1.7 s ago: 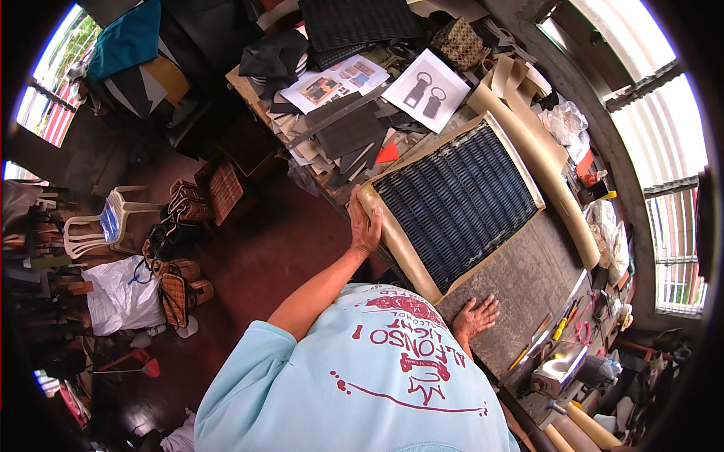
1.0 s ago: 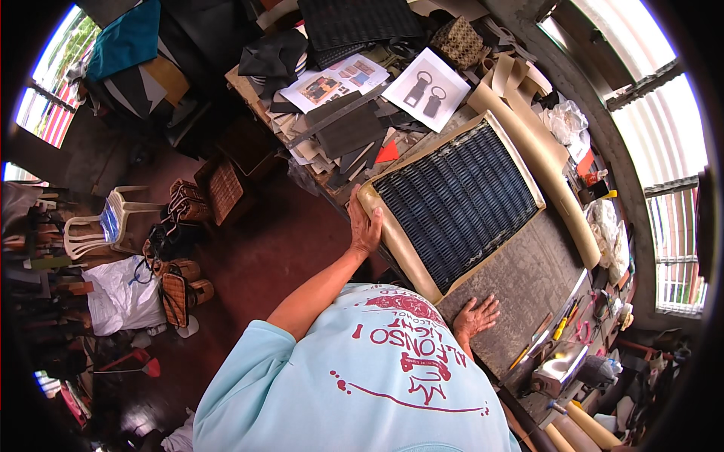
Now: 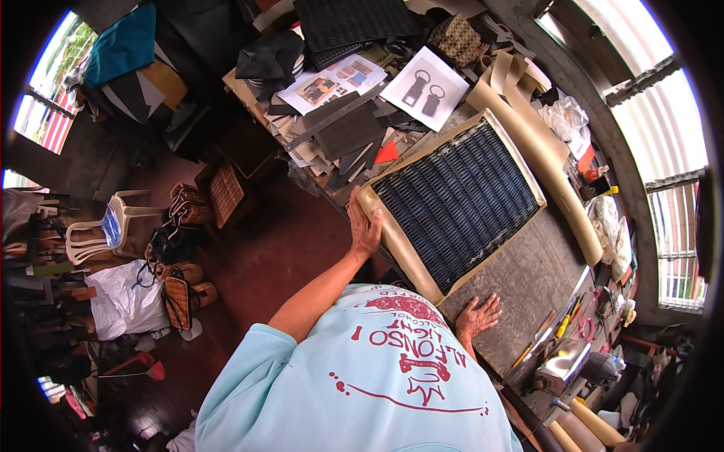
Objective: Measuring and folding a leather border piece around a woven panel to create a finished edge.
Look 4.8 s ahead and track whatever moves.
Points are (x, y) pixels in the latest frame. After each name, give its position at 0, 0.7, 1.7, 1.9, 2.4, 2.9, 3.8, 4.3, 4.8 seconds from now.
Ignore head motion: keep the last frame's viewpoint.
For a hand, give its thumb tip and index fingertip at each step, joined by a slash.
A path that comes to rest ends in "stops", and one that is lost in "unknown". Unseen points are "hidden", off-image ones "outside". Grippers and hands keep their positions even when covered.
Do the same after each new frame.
black woven basket with tan leather border: (454, 203) (466, 186) (475, 174) (475, 174) (475, 174) (475, 173) (517, 230) (512, 234) (529, 244)
steel ruler: (334, 118) (334, 118) (335, 149) (339, 177) (561, 267) (548, 219) (598, 262) (575, 247) (552, 272)
left hand: (381, 212)/(358, 186) (395, 154)/(385, 135) (305, 203)/(308, 211) (336, 238)/(342, 248) (490, 316)/(487, 317) (408, 233)/(388, 210) (464, 190)/(430, 154) (452, 195)/(431, 164) (473, 206)/(484, 191)

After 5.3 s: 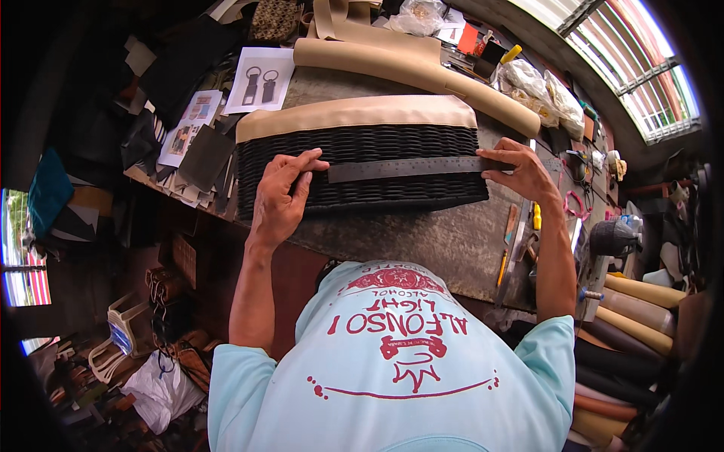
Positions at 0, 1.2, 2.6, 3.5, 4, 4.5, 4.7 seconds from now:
left hand: (309, 173)/(321, 149) (311, 182)/(328, 141) (342, 202)/(350, 175) (404, 228)/(375, 187) stops

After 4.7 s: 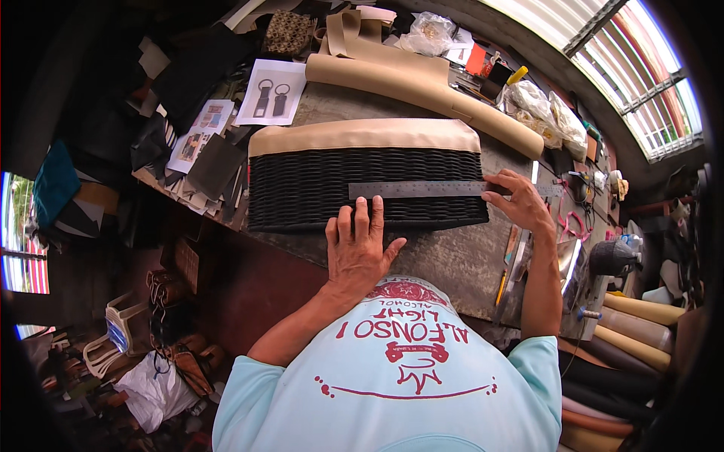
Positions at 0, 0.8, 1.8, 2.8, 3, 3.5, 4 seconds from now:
black woven basket with tan leather border: (365, 176) (368, 174) (342, 178) (392, 176) (388, 175) (386, 179) (385, 181)
steel ruler: (458, 189) (498, 170) (482, 236) hidden hidden hidden (484, 229)
left hand: (405, 242)/(378, 201) (260, 183)/(249, 171) (228, 183)/(233, 182) (310, 257)/(290, 236) (317, 259)/(311, 243) (328, 260)/(329, 247) (329, 260)/(329, 248)
right hand: (485, 197)/(488, 179) (478, 208)/(481, 199) (475, 262)/(484, 260) (485, 139)/(478, 121) (487, 139)/(477, 121) (481, 152)/(494, 150) (434, 204)/(425, 204)

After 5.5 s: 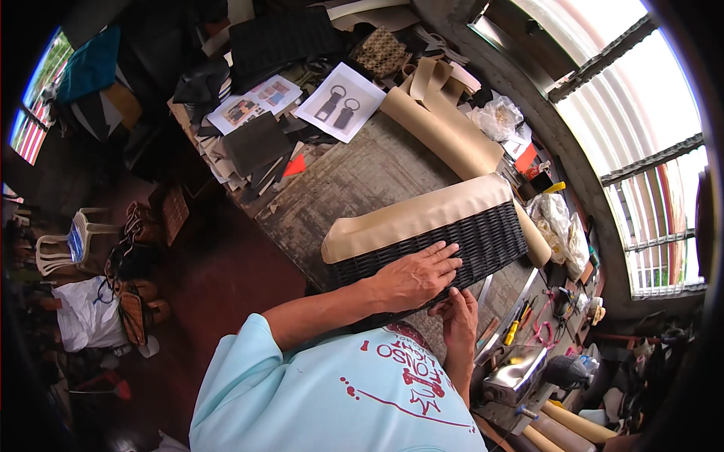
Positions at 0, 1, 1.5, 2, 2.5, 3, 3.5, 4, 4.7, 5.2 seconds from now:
black woven basket with tan leather border: (424, 243) (425, 243) (425, 243) (426, 242) (425, 241) (425, 242) (436, 242) (444, 249) (448, 254) (449, 253)
left hand: (442, 288)/(453, 270) (442, 289)/(453, 270) (439, 288)/(454, 270) (437, 285)/(453, 269) (435, 283)/(452, 268) (439, 285)/(451, 270) (431, 275)/(448, 267) (424, 261)/(446, 260) (419, 255)/(444, 253) (418, 257)/(443, 255)
right hand: (454, 289)/(447, 290) (453, 289)/(447, 289) (453, 289)/(447, 288) (460, 296)/(466, 296) (542, 332)/(579, 328) (540, 330)/(572, 325) (412, 329)/(429, 318) (405, 328)/(428, 315) (407, 317)/(426, 307) (415, 303)/(441, 296)

